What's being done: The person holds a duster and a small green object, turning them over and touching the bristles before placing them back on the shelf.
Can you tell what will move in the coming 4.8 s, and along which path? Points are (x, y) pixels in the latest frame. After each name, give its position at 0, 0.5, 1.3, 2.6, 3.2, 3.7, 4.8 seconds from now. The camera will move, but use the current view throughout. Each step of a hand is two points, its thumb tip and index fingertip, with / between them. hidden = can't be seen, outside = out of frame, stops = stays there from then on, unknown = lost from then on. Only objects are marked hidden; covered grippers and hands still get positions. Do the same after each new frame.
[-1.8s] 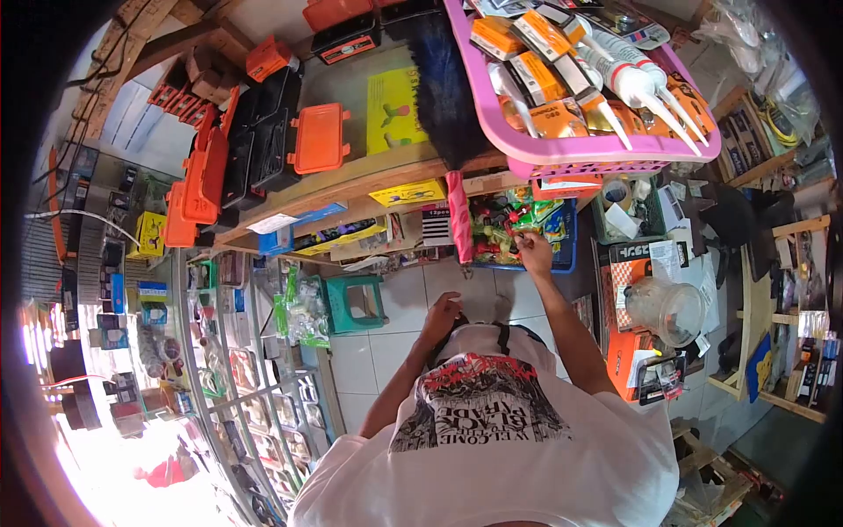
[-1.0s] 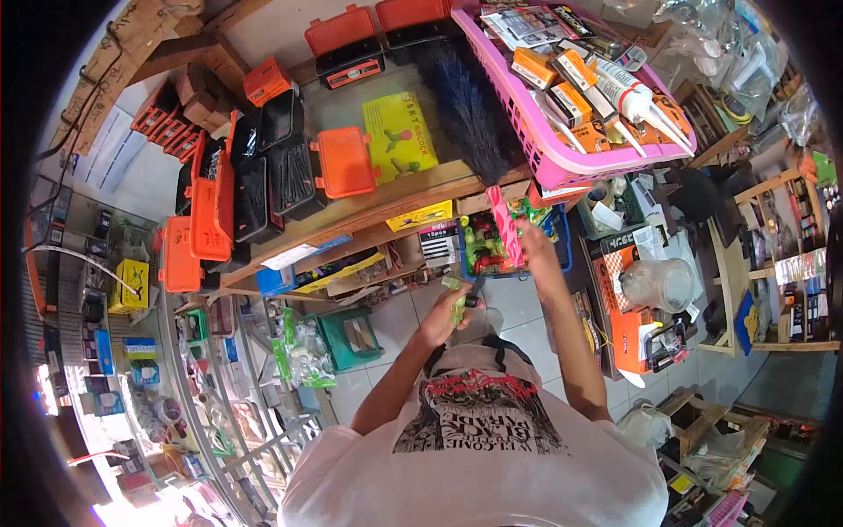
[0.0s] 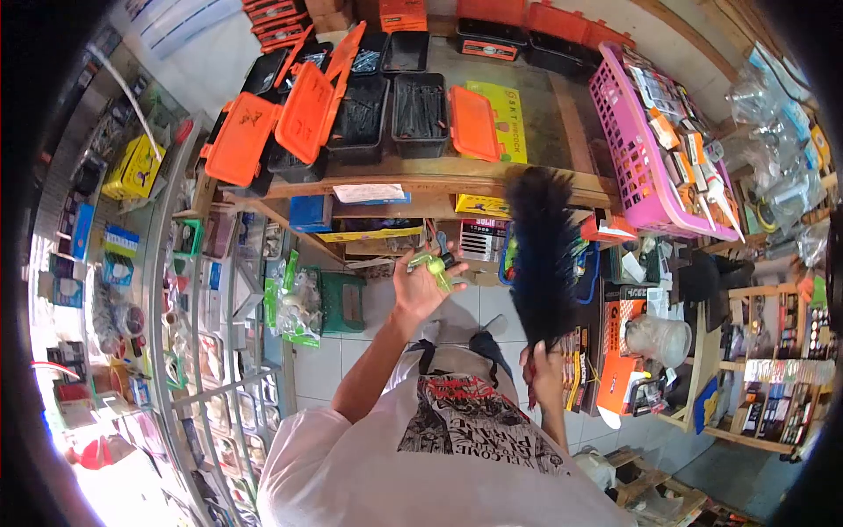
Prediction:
dark feather duster with pink handle: (543, 270) (457, 329) (476, 313) (461, 340) (473, 310) (475, 305) (468, 325)
small green and black plastic object: (436, 267) (432, 265) (406, 290) (434, 281) hidden hidden hidden
left hand: (410, 250)/(447, 244) (393, 259)/(432, 245) (380, 276)/(418, 262) (397, 263)/(443, 264) (468, 319)/(468, 293) (422, 261)/(439, 256) (382, 257)/(422, 254)
right hand: (542, 341)/(528, 358) (508, 380)/(501, 362) (514, 374)/(505, 356) (511, 380)/(511, 384) (515, 377)/(509, 360) (513, 366)/(507, 349) (533, 372)/(520, 356)

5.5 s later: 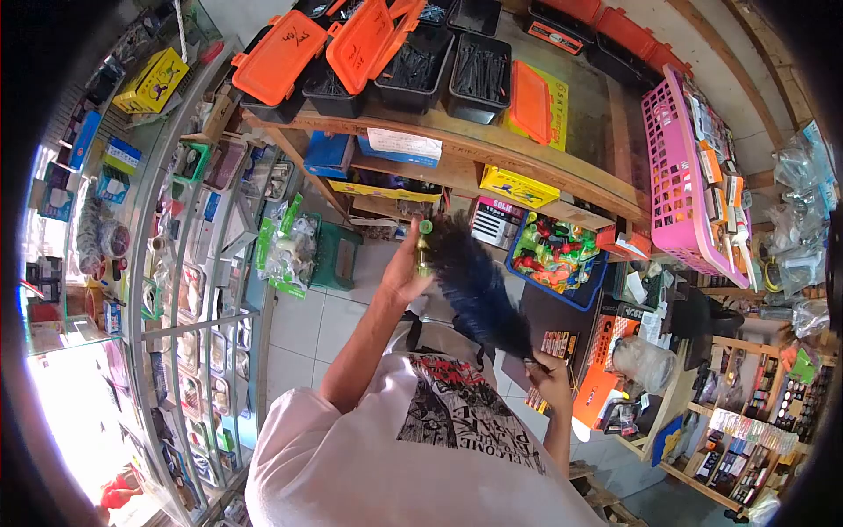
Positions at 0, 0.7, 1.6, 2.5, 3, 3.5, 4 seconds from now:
dark feather duster with pink handle: (483, 296) (464, 307) (459, 307) (469, 303) (473, 300) (481, 293) (497, 289)
small green and black plastic object: (425, 246) hidden (441, 231) hidden hidden hidden (449, 282)
left hand: (416, 220)/(446, 218) (417, 236)/(444, 228) (402, 230)/(433, 216) (411, 230)/(450, 221) (412, 229)/(454, 225) (415, 235)/(455, 234) (418, 236)/(464, 240)
right hand: (526, 370)/(523, 349) (519, 359)/(515, 358) (510, 362)/(507, 358) (514, 366)/(510, 358) (516, 361)/(514, 346) (526, 364)/(523, 338) (531, 365)/(527, 341)

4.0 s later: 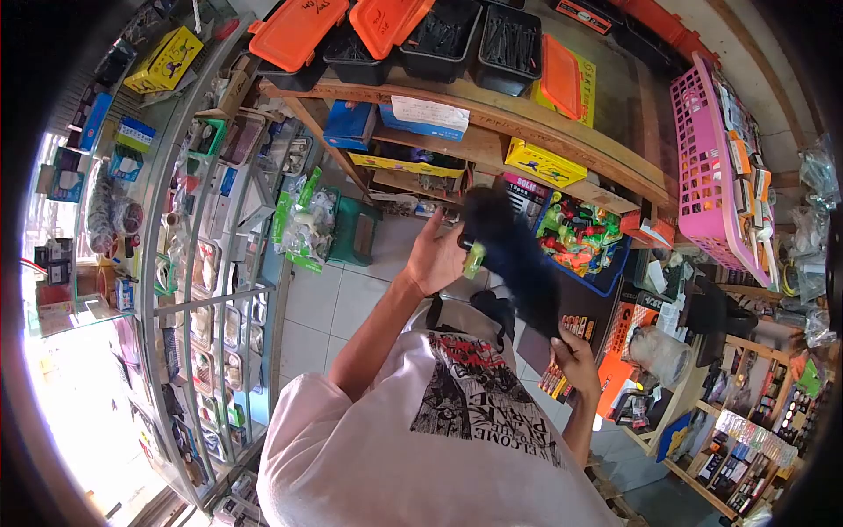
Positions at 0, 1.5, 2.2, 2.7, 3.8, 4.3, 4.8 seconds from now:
dark feather duster with pink handle: (520, 267) (515, 270) (525, 269) (509, 290) (513, 294) (504, 302) (500, 298)
small green and black plastic object: (473, 257) (465, 259) (455, 236) hidden (452, 261) (491, 235) (489, 230)
left hand: (442, 208)/(489, 214) (455, 219)/(463, 207) (438, 197)/(437, 180) (432, 195)/(483, 202) (451, 200)/(486, 220) (455, 194)/(498, 209) (444, 195)/(492, 204)
right hand: (552, 348)/(549, 323) (551, 337)/(546, 327) (564, 341)/(560, 329) (583, 344)/(577, 323) (564, 357)/(563, 350) (564, 357)/(563, 351) (562, 346)/(561, 348)

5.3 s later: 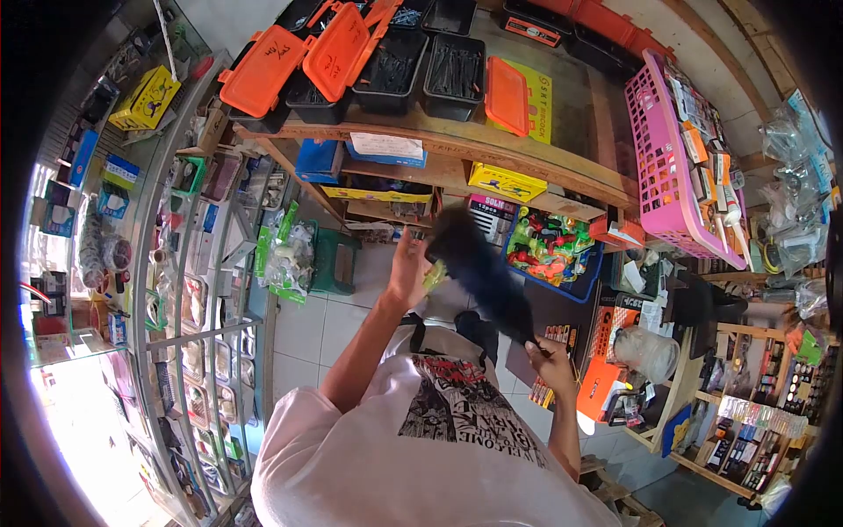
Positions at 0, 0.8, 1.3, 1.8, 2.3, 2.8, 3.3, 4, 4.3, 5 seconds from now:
dark feather duster with pink handle: (487, 281) (455, 293) (451, 288) (457, 280) (454, 282) (439, 294) (431, 304) (436, 306) (441, 298) (456, 287)
small green and black plastic object: (433, 273) hidden hidden (386, 246) (381, 246) hidden hidden (382, 237) (386, 239) (399, 244)
left hand: (409, 228)/(450, 229) (432, 265)/(457, 246) (378, 233)/(438, 219) (349, 234)/(409, 210) (355, 232)/(398, 209) (369, 234)/(410, 216) (367, 237)/(401, 219) (349, 229)/(396, 214) (347, 227)/(391, 215) (376, 218)/(416, 211)
right hand: (525, 350)/(520, 349) (496, 350)/(499, 364) (498, 344)/(494, 349) (500, 341)/(495, 339) (493, 347)/(488, 346) (484, 347)/(486, 351) (485, 346)/(486, 348) (491, 350)/(493, 358) (493, 351)/(494, 360) (490, 347)/(489, 353)

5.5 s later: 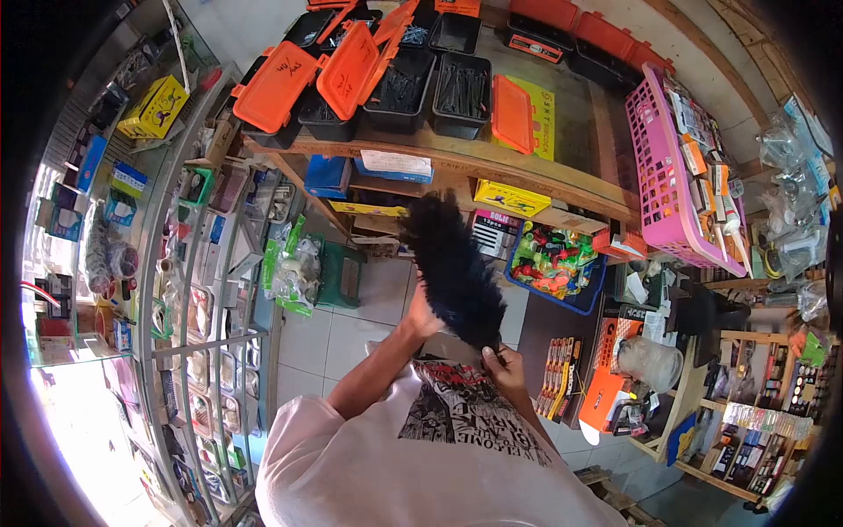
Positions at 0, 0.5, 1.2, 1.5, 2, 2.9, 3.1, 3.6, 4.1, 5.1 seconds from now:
dark feather duster with pink handle: (460, 279) (461, 284) (459, 291) (474, 304) (482, 290) (467, 306) (463, 312) (528, 289) (466, 308) (485, 304)
left hand: (419, 258)/(464, 254) (435, 276)/(441, 255) (477, 342)/(483, 308) (428, 258)/(443, 245) (418, 252)/(463, 252) (384, 251)/(447, 236) (395, 248)/(461, 240) (423, 247)/(452, 244) (419, 253)/(451, 240) (419, 260)/(453, 251)
right hand: (485, 349)/(481, 355) (491, 355)/(486, 359) (497, 355)/(497, 360) (508, 367)/(509, 379) (511, 358)/(510, 369) (509, 366)/(513, 379) (510, 368)/(515, 382) (527, 367)/(527, 388) (499, 374)/(499, 374) (509, 369)/(506, 380)

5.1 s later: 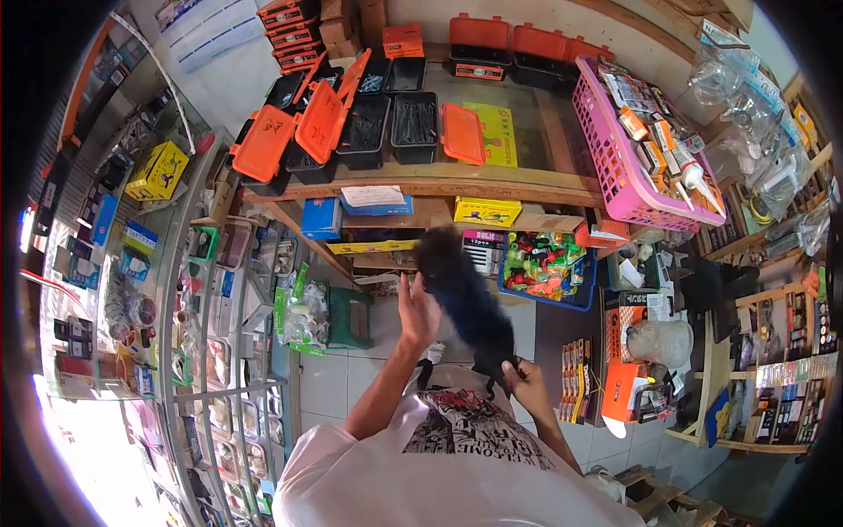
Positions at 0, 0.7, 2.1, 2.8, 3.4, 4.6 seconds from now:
dark feather duster with pink handle: (472, 306) (456, 323) (442, 329) (448, 319) (463, 299) (435, 298)
small green and black plastic object: hidden (390, 266) (416, 269) (411, 275) (407, 279) hidden
left hand: (404, 274)/(434, 263) (376, 259)/(416, 248) (380, 266)/(419, 253) (386, 262)/(423, 249) (382, 258)/(425, 252) (359, 250)/(407, 235)
right hand: (504, 363)/(505, 374) (498, 375)/(501, 387) (484, 371)/(493, 379) (489, 364)/(493, 374) (490, 359)/(496, 372) (476, 349)/(483, 364)

